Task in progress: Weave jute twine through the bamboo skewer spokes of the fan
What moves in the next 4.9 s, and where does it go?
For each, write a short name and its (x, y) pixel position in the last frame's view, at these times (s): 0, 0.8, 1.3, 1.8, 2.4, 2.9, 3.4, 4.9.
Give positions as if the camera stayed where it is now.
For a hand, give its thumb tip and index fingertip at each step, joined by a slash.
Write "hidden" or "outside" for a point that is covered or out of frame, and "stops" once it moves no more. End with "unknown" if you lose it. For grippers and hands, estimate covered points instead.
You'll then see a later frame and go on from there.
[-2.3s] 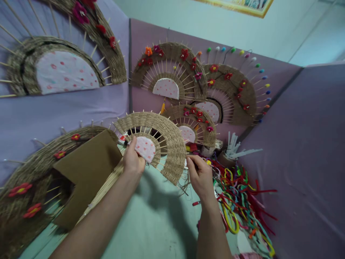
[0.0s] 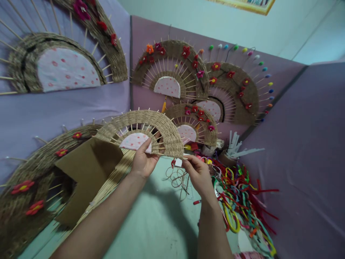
small jute-woven fan with skewer spokes: (142, 132) (141, 128) (154, 137) (157, 140) (158, 140) (138, 134) (153, 139) (156, 172)
loose jute twine strand: (180, 177) (183, 179) (182, 181) (184, 184) (180, 180) (180, 172) (168, 174) (174, 186)
left hand: (151, 139)/(155, 132) (152, 139)/(157, 131) (156, 145)/(162, 138) (156, 149)/(162, 141) (152, 141)/(159, 135) (130, 131)/(142, 122) (144, 138)/(155, 132) (148, 174)/(157, 170)
right hand: (184, 160)/(180, 160) (183, 162)/(184, 167) (185, 164)/(184, 165) (186, 165)/(182, 165) (178, 162)/(176, 167) (191, 173)/(193, 174) (193, 158)/(190, 155) (175, 177)/(178, 179)

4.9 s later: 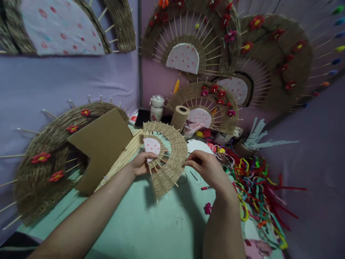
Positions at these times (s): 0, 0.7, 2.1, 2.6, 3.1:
small jute-woven fan with skewer spokes: (165, 155) (163, 161) (161, 167) (161, 168) (161, 170)
loose jute twine strand: (183, 171) (186, 169) (186, 173) (190, 168) (191, 171)
left hand: (157, 157)/(166, 153) (149, 160)/(162, 158) (146, 164)/(160, 162) (145, 166)/(158, 165) (145, 170)/(161, 169)
right hand: (185, 162)/(188, 165) (188, 158)/(188, 162) (188, 157)/(189, 160) (191, 155)/(195, 158) (191, 157)/(196, 160)

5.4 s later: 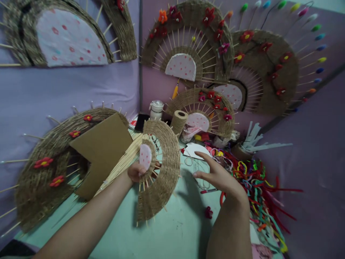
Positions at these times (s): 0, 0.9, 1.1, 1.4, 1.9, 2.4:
small jute-woven fan with skewer spokes: hidden (167, 168) (165, 170) (165, 175) (162, 179) (160, 187)
loose jute twine strand: (191, 164) (197, 178) (197, 177) (197, 175) stops
right hand: (194, 172)/(194, 153) (190, 153)/(191, 157) (194, 152)/(191, 156) (191, 158)/(192, 160) (191, 156)/(192, 158) (193, 159)/(193, 161)

